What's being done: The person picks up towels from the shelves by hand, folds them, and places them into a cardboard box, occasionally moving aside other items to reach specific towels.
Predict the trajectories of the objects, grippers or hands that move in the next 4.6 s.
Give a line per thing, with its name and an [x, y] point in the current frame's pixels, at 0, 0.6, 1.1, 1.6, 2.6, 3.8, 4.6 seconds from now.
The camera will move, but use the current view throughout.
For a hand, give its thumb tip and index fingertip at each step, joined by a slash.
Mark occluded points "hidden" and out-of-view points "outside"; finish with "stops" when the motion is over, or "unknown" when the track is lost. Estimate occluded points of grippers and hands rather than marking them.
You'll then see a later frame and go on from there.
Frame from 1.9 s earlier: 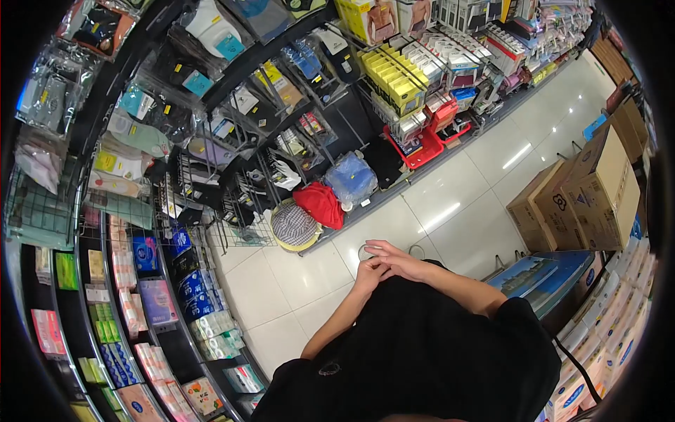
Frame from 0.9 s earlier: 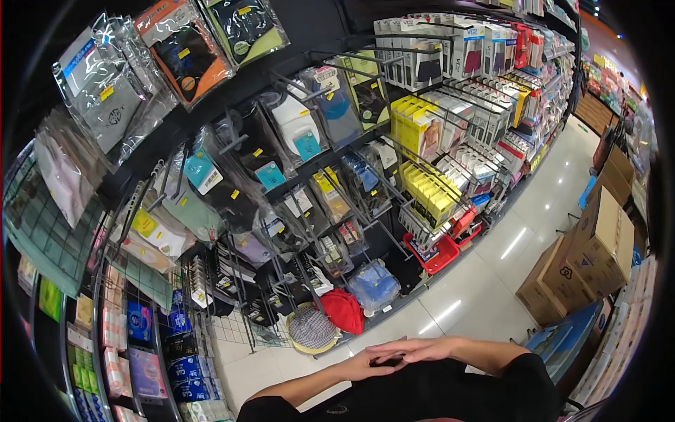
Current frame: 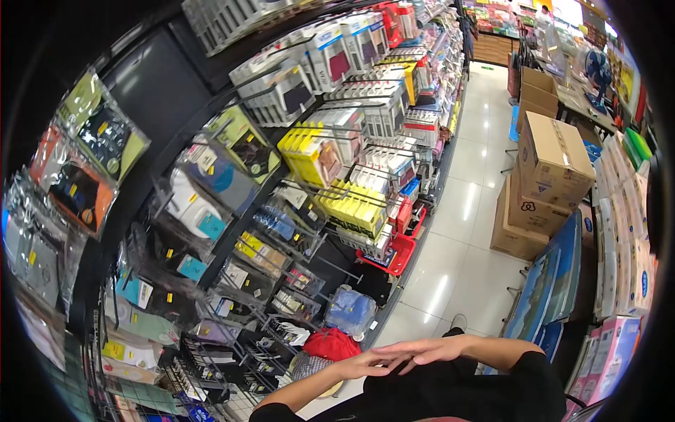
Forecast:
left hand: [389, 374]/[403, 355] [500, 303]/[502, 276] [511, 255]/[511, 244] [500, 158]/[505, 165] [471, 85]/[483, 90] [459, 58]/[468, 65] [472, 66]/[473, 68]
right hand: [416, 359]/[379, 350] [521, 278]/[484, 279] [526, 222]/[499, 221] [516, 123]/[491, 137] [494, 79]/[485, 81] [469, 67]/[468, 70] [471, 60]/[471, 58]

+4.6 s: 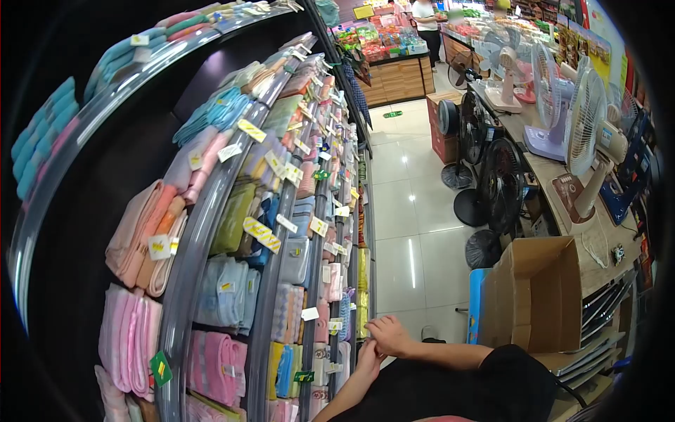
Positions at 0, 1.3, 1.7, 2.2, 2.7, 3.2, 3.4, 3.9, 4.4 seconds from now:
left hand: [374, 338]/[379, 334] [397, 300]/[393, 285] [372, 338]/[371, 333] [370, 382]/[361, 378] [365, 404]/[336, 391] [358, 390]/[340, 377] [359, 378]/[348, 364] [385, 365]/[375, 347] [389, 364]/[372, 343]
right hand: [370, 339]/[369, 327] [386, 306]/[388, 315] [369, 342]/[374, 340] [367, 378]/[372, 374] [338, 407]/[343, 409] [339, 399]/[339, 400] [340, 383]/[341, 386] [350, 368]/[352, 371] [357, 365]/[358, 368]

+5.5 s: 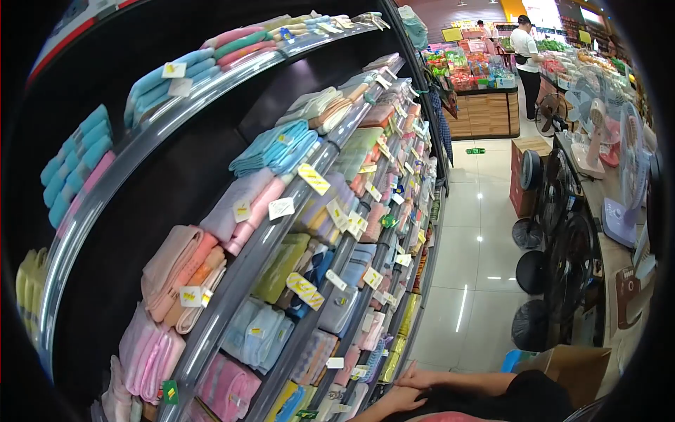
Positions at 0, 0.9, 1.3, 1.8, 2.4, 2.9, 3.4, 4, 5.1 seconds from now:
white folded towel with gray patterned band: [310, 103] [310, 103] [310, 103] [310, 103] [310, 103] [316, 97] [325, 90] [322, 95] [320, 89]
left hand: [424, 398]/[428, 385] [410, 189]/[408, 179] [372, 127]/[365, 112] [342, 104]/[331, 90] [343, 108]/[331, 97] [341, 109]/[331, 100] [339, 111]/[330, 101] [348, 114]/[340, 101] [368, 131]/[359, 122]
right hand: [395, 383]/[397, 385] [428, 194]/[430, 193] [371, 100]/[370, 96] [329, 88]/[325, 86] [334, 90]/[328, 88] [329, 88]/[326, 86] [343, 88]/[338, 83] [336, 90]/[324, 86] [325, 74]/[316, 69]

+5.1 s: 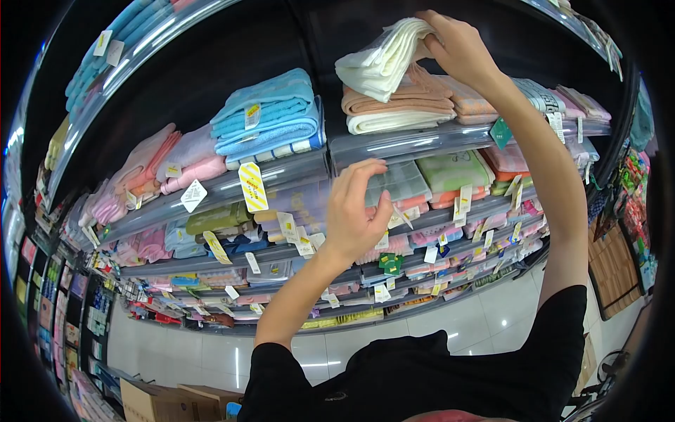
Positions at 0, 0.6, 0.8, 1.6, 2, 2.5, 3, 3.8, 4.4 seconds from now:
white folded towel with gray patterned band: [384, 57] [381, 274] [382, 313] [400, 330] [398, 338] [310, 390] outside outside hidden
left hand: [386, 195]/[383, 169] [343, 245]/[382, 242] [363, 279]/[396, 277] [358, 305]/[390, 306] [380, 346]/[378, 335] [307, 401]/[295, 387] outside outside outside
right hand: [430, 34]/[418, 16] [437, 250]/[424, 244] [439, 295]/[426, 281] [421, 307]/[419, 304] [418, 321]/[412, 311] [326, 380]/[316, 361] outside [277, 404]/[277, 403] [257, 392]/[258, 391]

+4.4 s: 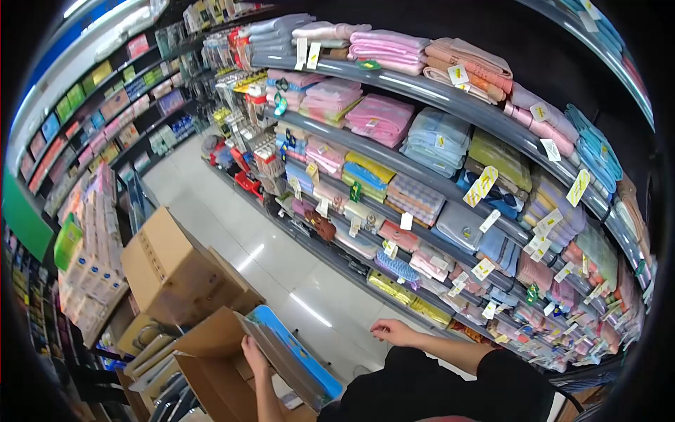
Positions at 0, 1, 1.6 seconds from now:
left hand: [252, 340]/[250, 334] [268, 273]/[259, 269] [209, 199]/[200, 192]
right hand: [374, 334]/[372, 332] [334, 249]/[333, 250] [265, 217]/[266, 217]

